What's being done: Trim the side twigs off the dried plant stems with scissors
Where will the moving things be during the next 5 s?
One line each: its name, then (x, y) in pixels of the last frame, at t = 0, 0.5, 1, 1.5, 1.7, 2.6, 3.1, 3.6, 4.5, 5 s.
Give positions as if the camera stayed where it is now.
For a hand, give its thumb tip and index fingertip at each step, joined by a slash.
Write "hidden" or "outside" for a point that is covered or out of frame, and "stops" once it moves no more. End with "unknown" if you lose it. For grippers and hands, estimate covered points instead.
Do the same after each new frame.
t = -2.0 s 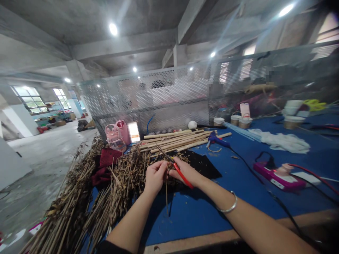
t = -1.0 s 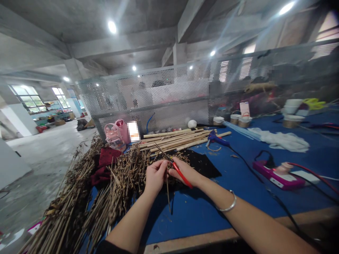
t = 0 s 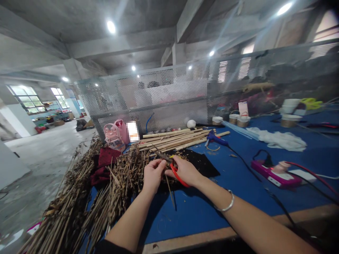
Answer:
left hand: (166, 160)/(166, 162) (166, 160)/(167, 161) (168, 162)/(169, 162) (166, 160)/(168, 162) (166, 160)/(168, 160) (164, 159)/(165, 163) (165, 161)/(166, 163) (163, 160)/(164, 164) (170, 166)/(173, 167) (167, 163)/(169, 166)

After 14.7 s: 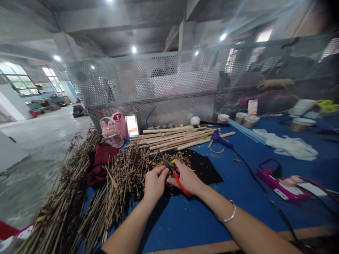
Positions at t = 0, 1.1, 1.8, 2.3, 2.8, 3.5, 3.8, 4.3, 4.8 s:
left hand: (168, 169)/(172, 172) (168, 168)/(171, 172) (167, 168)/(170, 173) (166, 167)/(169, 172) (166, 167)/(167, 167) (171, 169)/(172, 173) (169, 169)/(171, 172) (168, 168)/(170, 171) (168, 168)/(170, 175)

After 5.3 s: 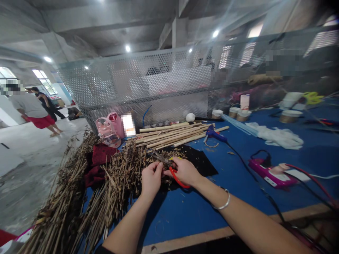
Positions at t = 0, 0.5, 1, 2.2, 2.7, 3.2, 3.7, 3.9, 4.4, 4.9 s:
right hand: (166, 172)/(173, 168) (165, 172)/(172, 170) (166, 178)/(171, 167) (165, 176)/(170, 169) (167, 175)/(172, 165) (165, 176)/(170, 167) (165, 174)/(173, 169) (166, 173)/(173, 170) (166, 180)/(170, 168) (166, 171)/(172, 167)

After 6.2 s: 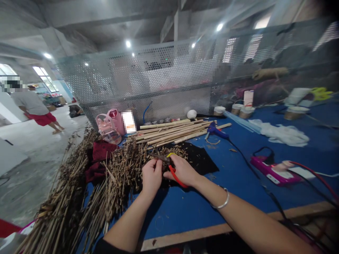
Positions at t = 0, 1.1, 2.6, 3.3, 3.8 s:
red and yellow handled scissors: (169, 163) (170, 162) (170, 164) (179, 155) (178, 155)
dried plant stem: (158, 161) (158, 158) (157, 158) (145, 157) hidden
left hand: (160, 160)/(163, 167) (159, 158)/(163, 164) (158, 158)/(162, 165) (147, 165)/(146, 157) (143, 161)/(143, 154)
right hand: (164, 173)/(169, 164) (165, 170)/(172, 166) (164, 172)/(172, 168) (172, 156)/(180, 159) (171, 158)/(178, 160)

